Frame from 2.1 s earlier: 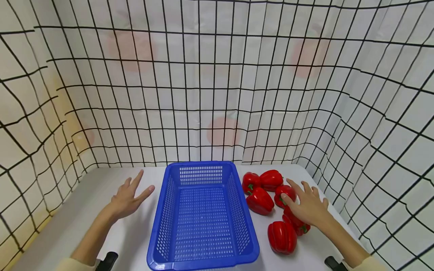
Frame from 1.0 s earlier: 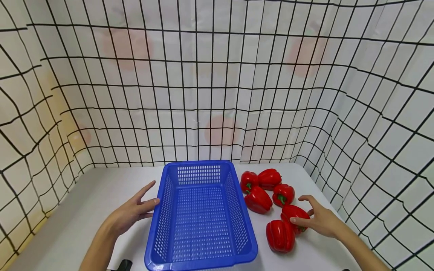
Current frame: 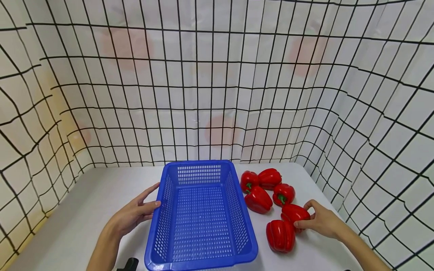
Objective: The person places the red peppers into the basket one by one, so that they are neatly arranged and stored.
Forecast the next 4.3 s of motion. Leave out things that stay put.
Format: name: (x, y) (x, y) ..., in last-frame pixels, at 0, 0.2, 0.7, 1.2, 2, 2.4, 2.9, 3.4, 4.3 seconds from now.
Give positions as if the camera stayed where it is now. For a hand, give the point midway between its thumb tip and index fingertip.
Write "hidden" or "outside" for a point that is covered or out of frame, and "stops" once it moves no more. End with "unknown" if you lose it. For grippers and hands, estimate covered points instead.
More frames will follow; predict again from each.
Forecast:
red bell pepper: (295, 218) (295, 216) (297, 215) (298, 210) (267, 179) (242, 171) (219, 169) (201, 169) (190, 179)
right hand: (301, 216) (301, 214) (303, 212) (304, 205) (273, 176) (249, 166) (224, 164) (206, 163) (194, 174)

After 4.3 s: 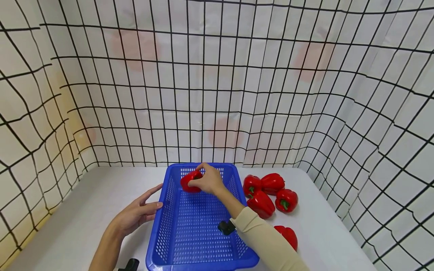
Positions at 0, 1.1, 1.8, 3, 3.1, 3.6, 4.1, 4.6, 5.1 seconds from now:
red bell pepper: (193, 181) (193, 189) (188, 188) (185, 186) stops
right hand: (197, 176) (194, 183) (191, 184) (193, 183) (193, 183) (195, 177) (216, 172) (242, 178) (265, 199)

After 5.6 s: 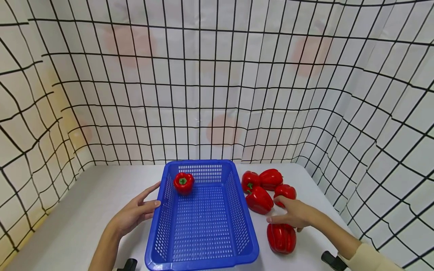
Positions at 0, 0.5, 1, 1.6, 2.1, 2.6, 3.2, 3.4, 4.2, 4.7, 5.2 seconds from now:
red bell pepper: (281, 237) (281, 237) (282, 238) (280, 224) (275, 204) (258, 185) (234, 174) (226, 170) (205, 177) (204, 182) (204, 183)
right hand: (274, 211) (276, 220) (278, 224) (280, 219) (276, 201) (261, 184) (234, 170) (228, 167) (207, 175) (207, 179) (207, 182)

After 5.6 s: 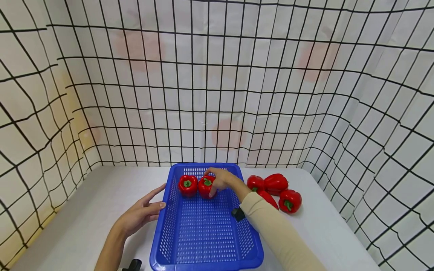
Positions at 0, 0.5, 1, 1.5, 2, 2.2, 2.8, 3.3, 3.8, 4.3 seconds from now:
right hand: (210, 185) (210, 185) (215, 176) (229, 171) (240, 173) (245, 173) (262, 177) (278, 183) (288, 191) (288, 199)

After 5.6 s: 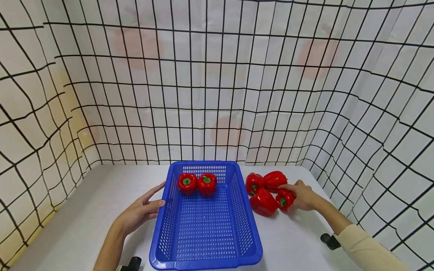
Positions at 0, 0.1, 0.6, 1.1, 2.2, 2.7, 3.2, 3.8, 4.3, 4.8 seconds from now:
red bell pepper: (286, 199) (286, 198) (288, 200) (291, 200) (265, 176) (235, 174) (206, 178) (190, 190) (187, 196) (185, 199)
right hand: (288, 200) (288, 200) (289, 201) (291, 200) (265, 173) (236, 172) (208, 175) (192, 187) (188, 192) (188, 196)

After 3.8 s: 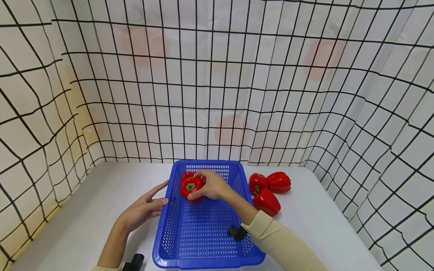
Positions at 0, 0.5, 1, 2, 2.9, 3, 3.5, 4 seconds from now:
red bell pepper: (193, 189) (190, 195) (189, 198) (188, 201) stops
right hand: (195, 186) (192, 191) (191, 195) (191, 197) (204, 186) (209, 183) (237, 176) (257, 183)

